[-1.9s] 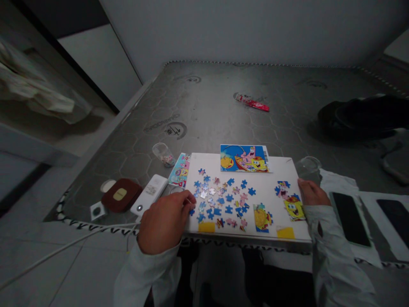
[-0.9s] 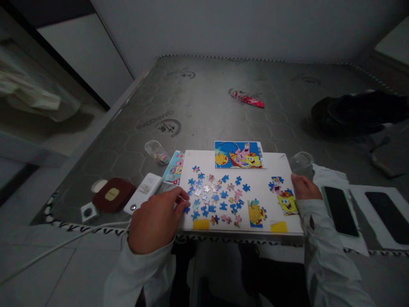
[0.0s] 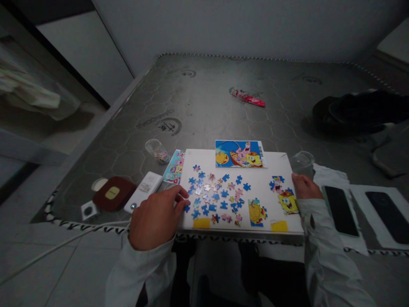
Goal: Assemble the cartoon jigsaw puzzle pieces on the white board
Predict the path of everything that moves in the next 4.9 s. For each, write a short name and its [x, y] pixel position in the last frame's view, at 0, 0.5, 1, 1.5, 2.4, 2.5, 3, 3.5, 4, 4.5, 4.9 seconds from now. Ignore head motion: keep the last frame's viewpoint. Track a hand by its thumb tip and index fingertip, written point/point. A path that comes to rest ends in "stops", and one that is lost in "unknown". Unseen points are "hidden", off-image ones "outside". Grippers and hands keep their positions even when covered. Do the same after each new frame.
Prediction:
blue jigsaw puzzle piece: [187, 208] [187, 208] [187, 209] [188, 209] [184, 202] [184, 202] [182, 198] [183, 200] [181, 202] [183, 204] [185, 206]
left hand: [184, 200]/[185, 199] [185, 200]/[186, 198] [185, 200]/[186, 201] [186, 200]/[186, 199] [181, 197]/[185, 199] [180, 197]/[185, 200] [180, 193]/[180, 196] [180, 195]/[183, 196] [178, 196]/[183, 200] [180, 197]/[186, 198] [183, 199]/[186, 200]

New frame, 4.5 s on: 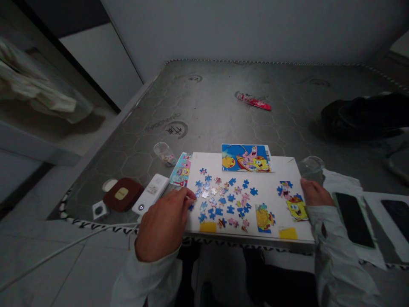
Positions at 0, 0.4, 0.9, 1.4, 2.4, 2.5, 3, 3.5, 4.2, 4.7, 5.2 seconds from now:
left hand: [188, 200]/[193, 201] [191, 202]/[194, 203] [190, 200]/[192, 200] [191, 200]/[192, 202] [190, 206]/[190, 209] [190, 206]/[190, 209] [192, 203]/[192, 207] [192, 201]/[193, 203] [221, 203]/[220, 199] [219, 204]/[220, 198] [217, 204]/[222, 198]

